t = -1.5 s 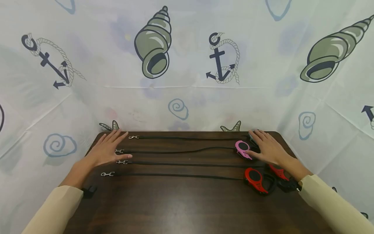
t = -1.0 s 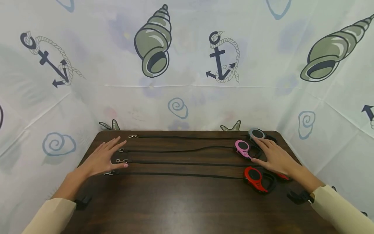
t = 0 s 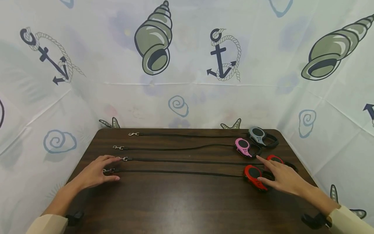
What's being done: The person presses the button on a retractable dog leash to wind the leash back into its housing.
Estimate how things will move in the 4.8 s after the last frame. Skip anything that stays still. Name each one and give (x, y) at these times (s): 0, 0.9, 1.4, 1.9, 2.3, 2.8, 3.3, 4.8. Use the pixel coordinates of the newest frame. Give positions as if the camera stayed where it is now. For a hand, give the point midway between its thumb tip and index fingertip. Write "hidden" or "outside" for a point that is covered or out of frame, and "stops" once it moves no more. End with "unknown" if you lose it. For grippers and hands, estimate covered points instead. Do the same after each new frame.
red retractable dog leash: (255, 175) (255, 175) (255, 175) (255, 175) (255, 175) (255, 173) (258, 171) (260, 163)
left hand: (116, 168) (114, 170) (113, 170) (113, 171) (112, 172) (112, 169) (111, 169) (109, 163)
right hand: (252, 167) (251, 178) (250, 181) (251, 181) (252, 180) (253, 178) (253, 173) (259, 152)

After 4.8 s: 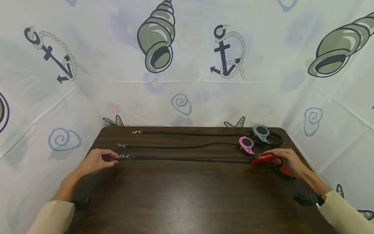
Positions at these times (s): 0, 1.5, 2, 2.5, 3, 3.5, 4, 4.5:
red retractable dog leash: (265, 162) (261, 160) (259, 160) (253, 160) (249, 160) (244, 158) (240, 157) (235, 158)
left hand: (113, 161) (116, 157) (118, 155) (123, 155) (127, 154) (133, 152) (137, 152) (139, 153)
right hand: (264, 151) (259, 153) (257, 153) (252, 152) (248, 152) (243, 152) (239, 151) (234, 152)

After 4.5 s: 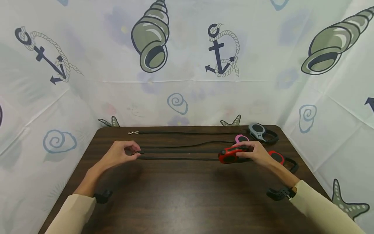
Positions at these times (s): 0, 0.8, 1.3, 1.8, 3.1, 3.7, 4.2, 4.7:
red retractable dog leash: (231, 156) (224, 157) (221, 155) (217, 156) (207, 159) (202, 162) stops
left hand: (135, 153) (142, 154) (147, 153) (152, 154) (169, 158) (173, 161) (177, 161) (180, 162)
right hand: (230, 150) (223, 151) (220, 150) (215, 151) (207, 154) (201, 156) stops

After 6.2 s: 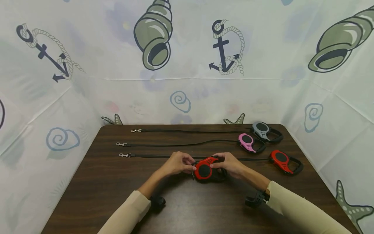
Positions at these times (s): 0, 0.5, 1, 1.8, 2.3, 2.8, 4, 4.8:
left hand: (190, 167) (190, 168) (191, 169) (187, 168) (175, 161) (160, 156) (131, 153) (126, 155)
right hand: (205, 162) (206, 163) (207, 164) (212, 160) (224, 156) (238, 157) (273, 161) (278, 163)

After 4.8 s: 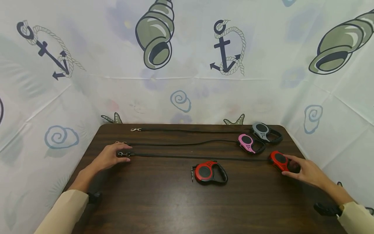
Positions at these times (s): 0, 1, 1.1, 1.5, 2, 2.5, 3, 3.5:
right hand: (277, 164) (276, 164) (276, 163) (276, 164) (277, 163) (278, 160) (278, 157) (278, 154)

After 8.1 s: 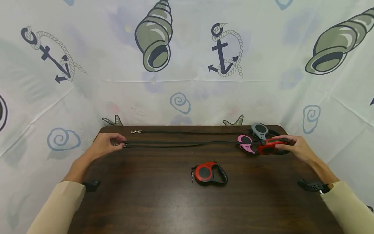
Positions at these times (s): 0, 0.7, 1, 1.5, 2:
red retractable dog leash: (271, 148) (264, 146) (260, 145) (254, 145) (250, 145)
left hand: (120, 143) (124, 143) (127, 143) (131, 143) (134, 142)
right hand: (269, 142) (263, 140) (260, 140) (254, 140) (248, 139)

